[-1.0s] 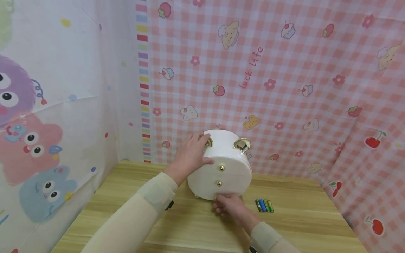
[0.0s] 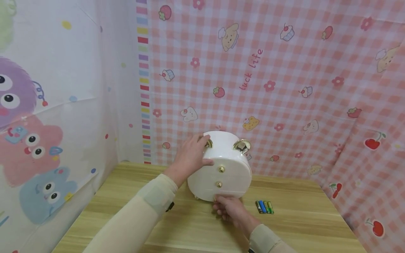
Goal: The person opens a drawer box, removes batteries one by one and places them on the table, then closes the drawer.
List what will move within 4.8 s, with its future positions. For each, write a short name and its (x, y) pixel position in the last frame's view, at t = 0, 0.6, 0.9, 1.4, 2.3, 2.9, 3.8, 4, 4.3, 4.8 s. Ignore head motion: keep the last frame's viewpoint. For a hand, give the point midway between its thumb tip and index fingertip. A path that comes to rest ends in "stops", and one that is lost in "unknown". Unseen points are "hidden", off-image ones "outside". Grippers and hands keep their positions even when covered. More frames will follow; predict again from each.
white drawer with gold knob: (217, 195) (217, 197) (217, 199) (218, 201) (218, 204) (218, 206) (218, 209) (218, 210) (219, 212) (219, 214)
yellow-green battery: hidden hidden hidden (216, 191) (215, 194) (215, 196) (215, 199) (215, 199) (215, 202) (216, 204)
red battery: hidden (215, 192) (215, 195) (215, 196) (215, 200) (216, 204) (216, 208) (216, 209) (217, 212) (217, 215)
right hand: (213, 196) (212, 201) (212, 204) (212, 207) (212, 212) (212, 215) (212, 221) (213, 223) (213, 226) (214, 228)

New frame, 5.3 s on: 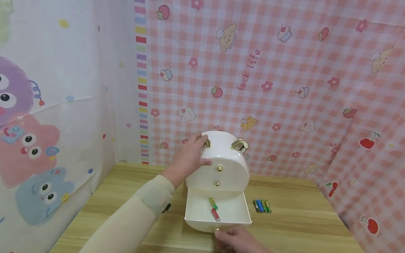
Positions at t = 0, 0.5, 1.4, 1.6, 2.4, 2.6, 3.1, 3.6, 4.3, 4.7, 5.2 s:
yellow-green battery: (213, 204) (213, 204) (213, 204) (213, 204) (213, 204) (213, 203) (213, 203) (212, 205) (217, 207) (220, 207) (221, 209)
right hand: (215, 234) (220, 209) (212, 205) (211, 207) (213, 204) (214, 202) (215, 202) (215, 204) (216, 205) (220, 210) (223, 209)

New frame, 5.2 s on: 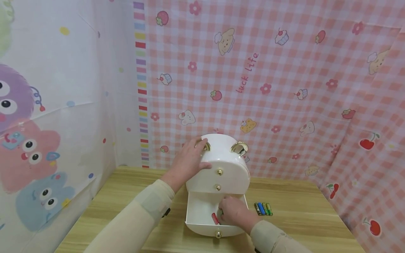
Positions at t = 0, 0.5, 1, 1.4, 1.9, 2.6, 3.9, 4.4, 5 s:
yellow-green battery: (221, 212) (226, 210) (235, 211) (245, 209) (261, 208) (283, 199) (276, 203) (273, 207) (272, 208)
right hand: (223, 212) (225, 212) (230, 211) (240, 210) (255, 208) (275, 195) (269, 198) (269, 201) (268, 202)

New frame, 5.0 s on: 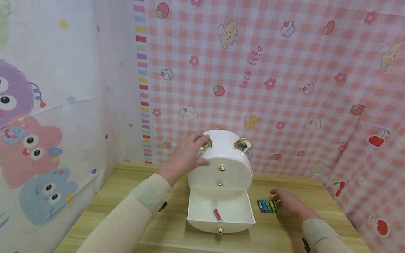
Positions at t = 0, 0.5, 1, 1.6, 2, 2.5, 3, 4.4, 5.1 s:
right hand: (271, 199) (271, 201) (271, 201) (272, 198) (270, 201) (262, 203) (252, 208) (219, 220) (209, 215)

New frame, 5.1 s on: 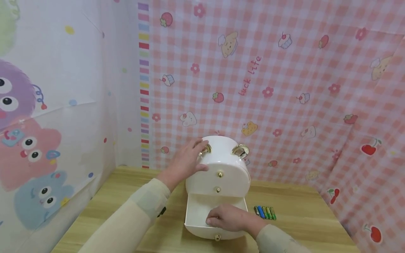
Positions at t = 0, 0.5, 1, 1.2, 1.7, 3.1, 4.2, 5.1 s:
red battery: (215, 220) (215, 219) (216, 218) (216, 217) hidden (222, 216) (230, 214) (239, 215)
right hand: (207, 220) (212, 219) (215, 218) (215, 217) (214, 216) (222, 217) (228, 215) (236, 215)

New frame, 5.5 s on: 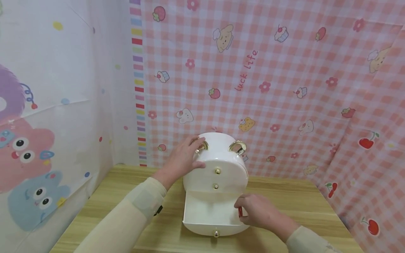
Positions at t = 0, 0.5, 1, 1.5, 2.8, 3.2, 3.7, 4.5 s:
red battery: (240, 212) (246, 211) (254, 211) (262, 211) (291, 202) (296, 201) (297, 203) (289, 206)
right hand: (236, 210) (242, 210) (249, 210) (255, 211) (282, 197) (287, 194) (288, 197) (280, 201)

